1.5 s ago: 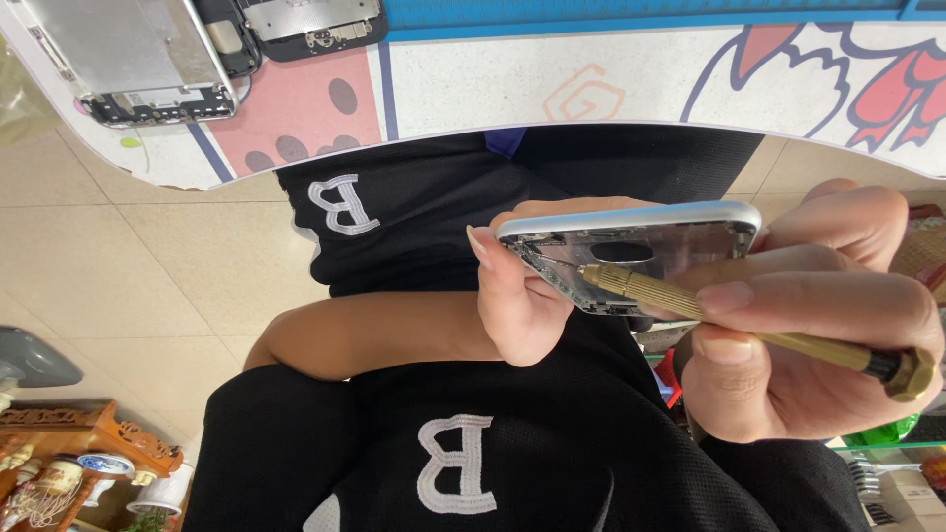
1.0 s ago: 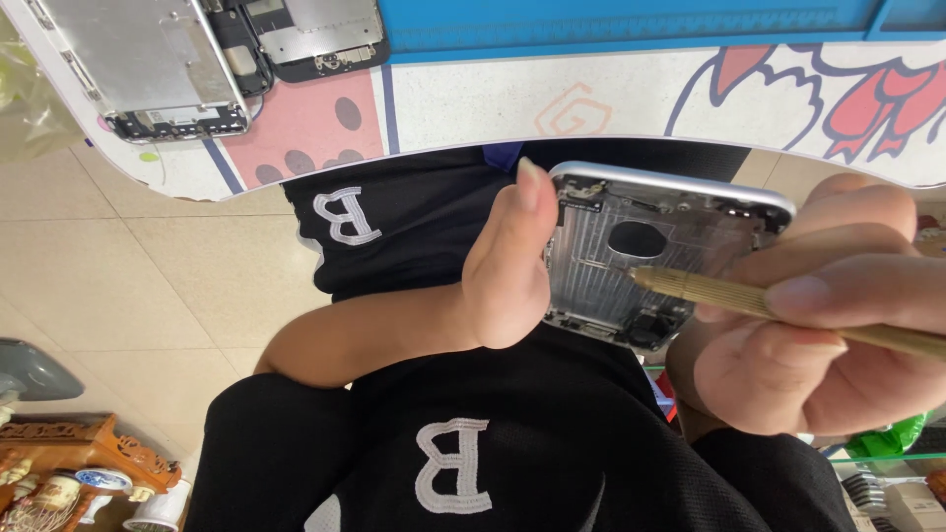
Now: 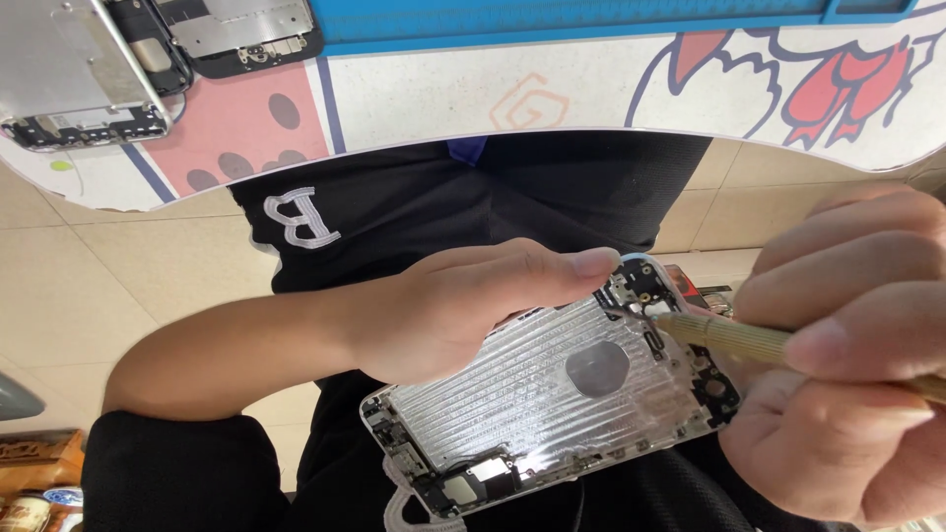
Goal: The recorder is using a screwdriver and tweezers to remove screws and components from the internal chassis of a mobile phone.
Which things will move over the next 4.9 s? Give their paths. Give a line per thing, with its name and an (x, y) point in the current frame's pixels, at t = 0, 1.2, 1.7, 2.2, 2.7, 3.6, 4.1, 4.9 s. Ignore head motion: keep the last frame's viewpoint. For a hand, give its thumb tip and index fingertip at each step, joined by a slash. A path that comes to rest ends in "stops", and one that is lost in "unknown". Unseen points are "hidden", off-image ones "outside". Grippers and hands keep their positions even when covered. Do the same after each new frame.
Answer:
silver phone rear housing: (550, 387) (550, 384) (554, 362) (588, 301) (590, 275) (559, 264) (542, 260) (536, 238)
brass precision screwdriver: (783, 349) (766, 328) (749, 358) (694, 337) (670, 275) (651, 206) (630, 203) (578, 205)
left hand: (545, 305)/(603, 281) (548, 301)/(605, 267) (526, 294)/(578, 244) (528, 202)/(598, 240) (526, 161)/(669, 170) (511, 106)/(634, 120) (497, 97)/(621, 112) (446, 74)/(576, 74)
right hand: (837, 393)/(802, 322) (740, 361)/(785, 291) (697, 372)/(737, 349) (675, 364)/(704, 337) (689, 295)/(699, 279) (638, 226)/(703, 205) (609, 215)/(653, 187) (599, 234)/(598, 214)

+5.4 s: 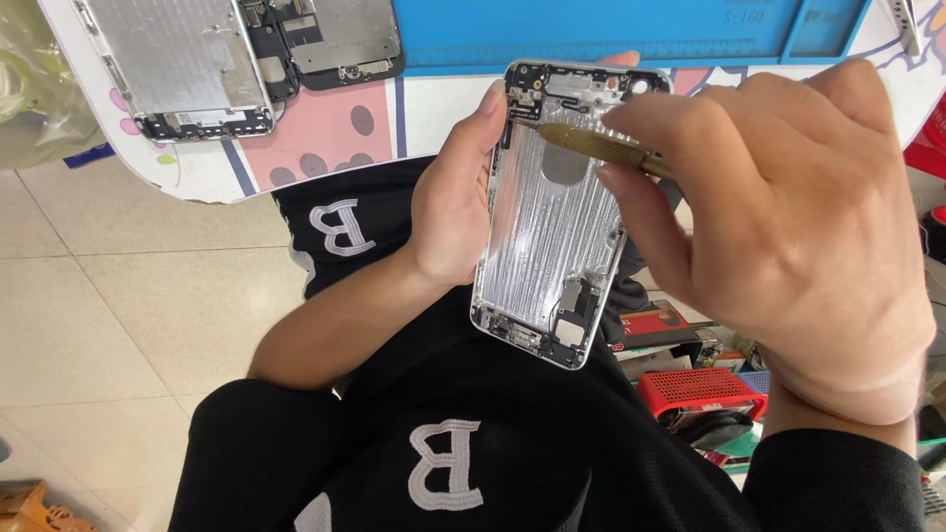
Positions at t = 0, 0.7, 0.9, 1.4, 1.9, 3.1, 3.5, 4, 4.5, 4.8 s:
silver phone rear housing: (562, 216) (560, 208) (554, 203) (553, 213) (557, 240) (545, 213) (503, 106) (503, 41) (516, 47) (527, 40)
brass precision screwdriver: (639, 158) (598, 148) (648, 150) (600, 139) (603, 154) outside outside outside outside outside
left hand: (495, 89)/(587, 87) (485, 85)/(586, 71) (482, 62)/(587, 60) (488, 88)/(589, 78) (504, 114)/(577, 120) (491, 65)/(605, 75) outside outside outside outside
right hand: (616, 170)/(648, 154) (618, 188)/(623, 163) (623, 175)/(643, 161) (607, 163)/(644, 145) (563, 181)/(634, 103) outside outside outside outside outside

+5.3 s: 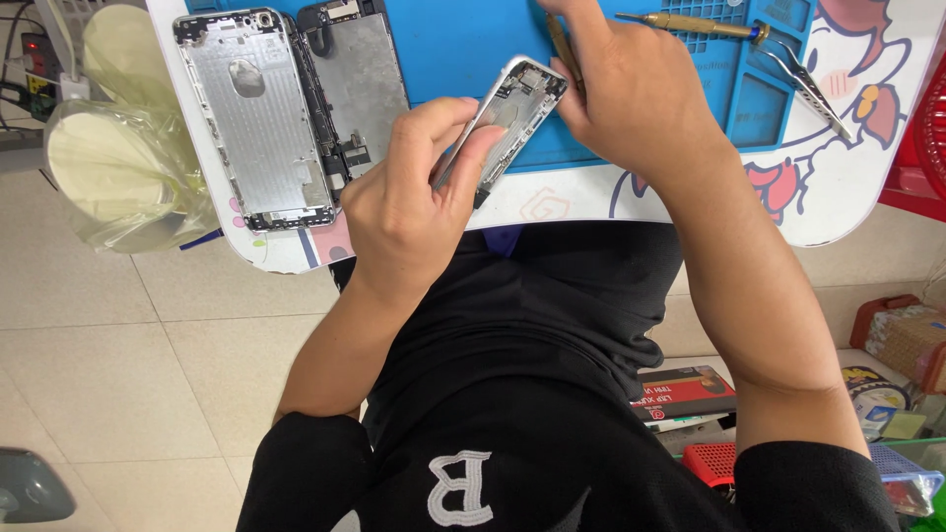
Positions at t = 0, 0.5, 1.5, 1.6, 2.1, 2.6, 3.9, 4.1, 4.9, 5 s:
silver phone rear housing: (506, 130) (526, 120) (482, 83) (483, 87) (510, 72) (561, 58) (449, 70) (486, 61) (539, 99) (541, 95)
brass precision screwdriver: (563, 47) (567, 44) (578, 37) (590, 26) (609, 27) (626, 21) (609, 34) (615, 28) (637, 9) (641, 3)
left hand: (498, 127)/(458, 103) (519, 130)/(490, 101) (436, 28)/outside (427, 23)/outside (437, 24)/outside (495, 62)/(511, 38) (417, 73)/(395, 51) (407, 14)/outside (495, 86)/outside (510, 90)/outside
right hand: (563, 63)/(557, 2) (570, 65)/(562, 7) (571, 62)/(596, 50) (578, 46)/(601, 39) (609, 50)/(618, 17) (622, 48)/(633, 31) (606, 51)/(616, 28) (608, 45)/outside (620, 48)/(603, 32) (620, 48)/(605, 28)

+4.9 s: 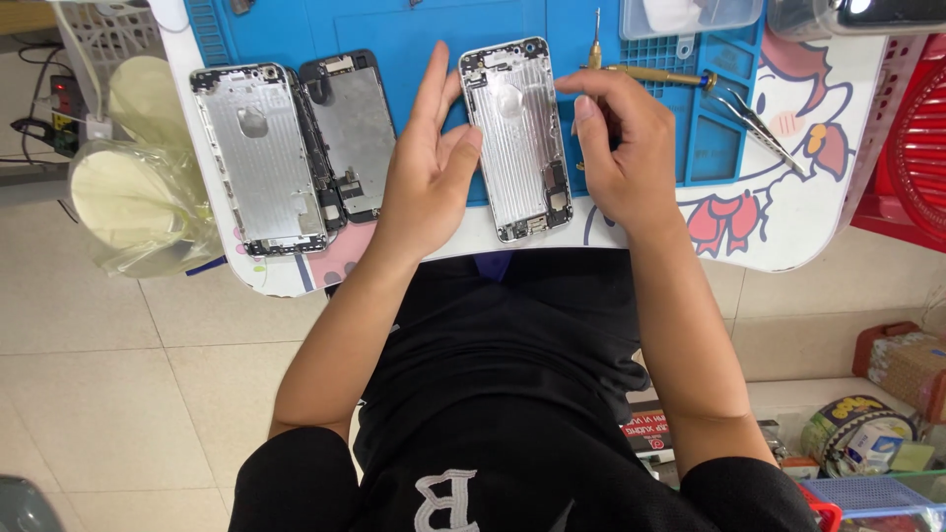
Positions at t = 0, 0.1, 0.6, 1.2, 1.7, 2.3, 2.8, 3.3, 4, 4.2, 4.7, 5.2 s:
brass precision screwdriver: (594, 66) (597, 62) (616, 71) (672, 71) (652, 57) outside (589, 16) (628, 245) (628, 222) (617, 216) (610, 183) (643, 154)
small black phone component: (414, 3) (414, 3) (414, 3) (414, 3) (414, 3) outside (483, 86) (521, 268) (539, 265) (533, 260) (530, 215) (470, 119)
left hand: (474, 131)/(435, 57) (486, 134)/(433, 40) (581, 401)/(670, 412) outside (500, 504)/(542, 504) (467, 198)/(469, 180) (471, 193)/(472, 166) (518, 285)/(526, 279) (537, 282)/(520, 261) (537, 273)/(521, 252) (531, 233)/(514, 208) (472, 152)/(458, 129)
right hand: (582, 98)/(566, 85) (582, 98)/(568, 82) (613, 82)/(592, 59) (650, 85)/(672, 42) (634, 70)/(621, 65) outside (519, 98)/(565, 90) (538, 274)/(585, 280) (564, 260)/(615, 259) (557, 254)/(605, 254) (552, 227)/(597, 227) (706, 164)/(620, 176)

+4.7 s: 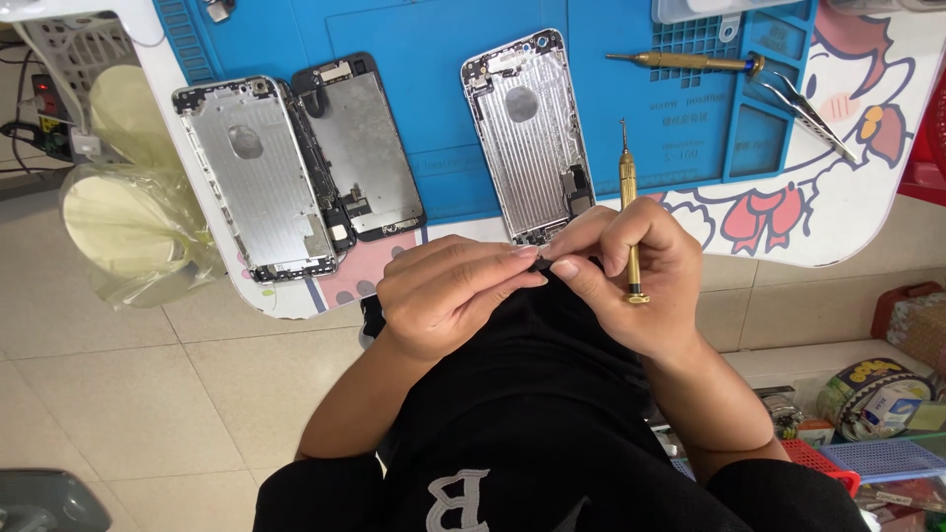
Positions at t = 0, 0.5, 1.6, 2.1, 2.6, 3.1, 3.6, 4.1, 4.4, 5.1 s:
brass precision screwdriver: (630, 211) (668, 180) (657, 336) (668, 360) (664, 361) (660, 363) (666, 358) (667, 349) (664, 343) (737, 243)
small black phone component: (541, 266) (468, 149) (430, 150) stops
left hand: (542, 273)/(522, 251) (472, 175)/(456, 152) (559, 386)/(544, 356) (556, 378)/(534, 358) (557, 380)/(535, 359) (558, 395)/(534, 372) (568, 386)/(545, 365) (567, 384)/(543, 361) (544, 345)/(502, 265) (562, 182)/(489, 76)
right hand: (565, 259)/(615, 261) (744, 200)/(641, 201) (715, 339)/(622, 342) (730, 383)/(629, 358) (719, 386)/(625, 358) (715, 385)/(620, 366) (727, 379)/(636, 362) (723, 365)/(638, 354) (730, 352)/(642, 344) (802, 250)/(720, 248)

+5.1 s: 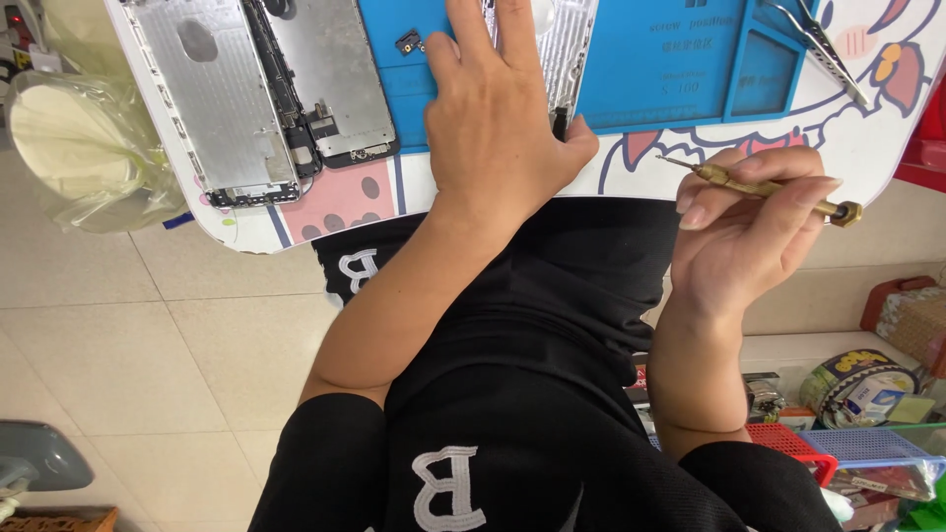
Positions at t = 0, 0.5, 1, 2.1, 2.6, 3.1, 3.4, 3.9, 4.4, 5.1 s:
silver phone rear housing: (554, 52) (565, 83) (591, 144) (567, 313) (556, 326) (551, 332) (556, 329) (561, 338) stops
brass precision screwdriver: (761, 188) (740, 160) (709, 176) (594, 329) (582, 357) (600, 373) (597, 374) (585, 378) stops
left hand: (572, 115)/outside (555, 189)/outside (534, 136)/(548, 82) (463, 266)/(502, 291) (459, 289)/(543, 305) (459, 287)/(576, 295) (472, 291)/(569, 269) (471, 285)/(568, 300) stops
right hand: (835, 194)/(742, 195) (788, 150)/(737, 152) (683, 161)/(726, 151) (591, 346)/(621, 331) (584, 377)/(610, 362) (584, 404)/(617, 361) (580, 401)/(614, 361) (573, 389)/(603, 371) (581, 386)/(602, 372) (573, 383)/(601, 370)

